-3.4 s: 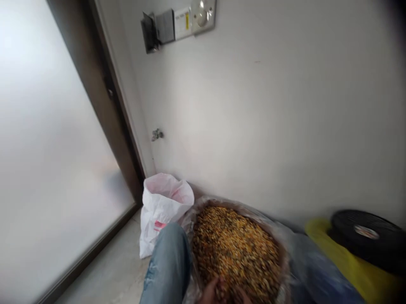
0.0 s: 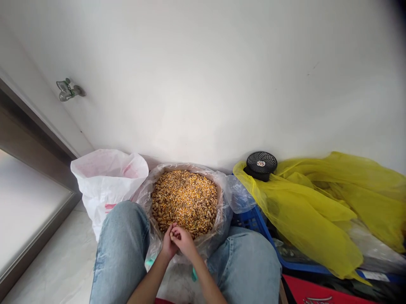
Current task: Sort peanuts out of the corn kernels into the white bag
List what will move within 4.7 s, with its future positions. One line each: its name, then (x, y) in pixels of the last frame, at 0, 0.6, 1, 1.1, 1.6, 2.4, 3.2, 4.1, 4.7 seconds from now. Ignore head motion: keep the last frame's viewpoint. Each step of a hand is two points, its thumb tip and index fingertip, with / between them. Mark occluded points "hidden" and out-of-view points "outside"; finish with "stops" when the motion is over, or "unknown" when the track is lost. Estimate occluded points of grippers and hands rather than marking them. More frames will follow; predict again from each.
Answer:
right hand: (172, 236)/(169, 234) (198, 222)/(195, 217) (197, 221)/(191, 220) (197, 222)/(191, 221) (188, 225)/(185, 221) (174, 241)/(169, 237) (190, 230)/(187, 228) (186, 227)/(184, 223) (183, 226)/(183, 226)

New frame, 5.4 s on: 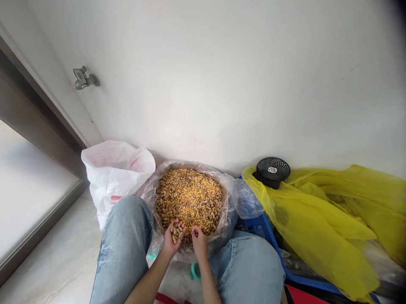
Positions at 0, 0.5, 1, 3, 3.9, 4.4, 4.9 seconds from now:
left hand: (175, 222)/(177, 220) (175, 223)/(177, 221) (175, 222)/(177, 222) (169, 221)/(171, 221) (168, 223)/(169, 222) (168, 223)/(170, 221) (167, 223)/(168, 223)
right hand: (192, 231)/(189, 228) (190, 227)/(188, 225) (176, 237)/(175, 229) (184, 234)/(182, 229) unknown

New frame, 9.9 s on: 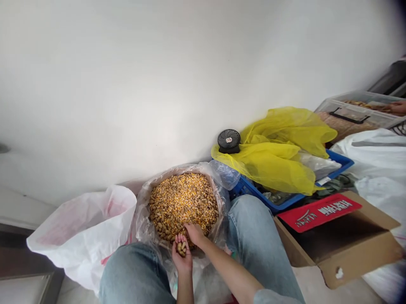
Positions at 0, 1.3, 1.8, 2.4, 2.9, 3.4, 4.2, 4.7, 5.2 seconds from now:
right hand: (189, 230)/(184, 228) (205, 224)/(205, 223) (195, 227)/(193, 226) (197, 233)/(194, 231) (204, 235)/(201, 234) (186, 254)/(181, 251) (204, 237)/(198, 234) (203, 239)/(198, 237) (188, 256)/(182, 250)

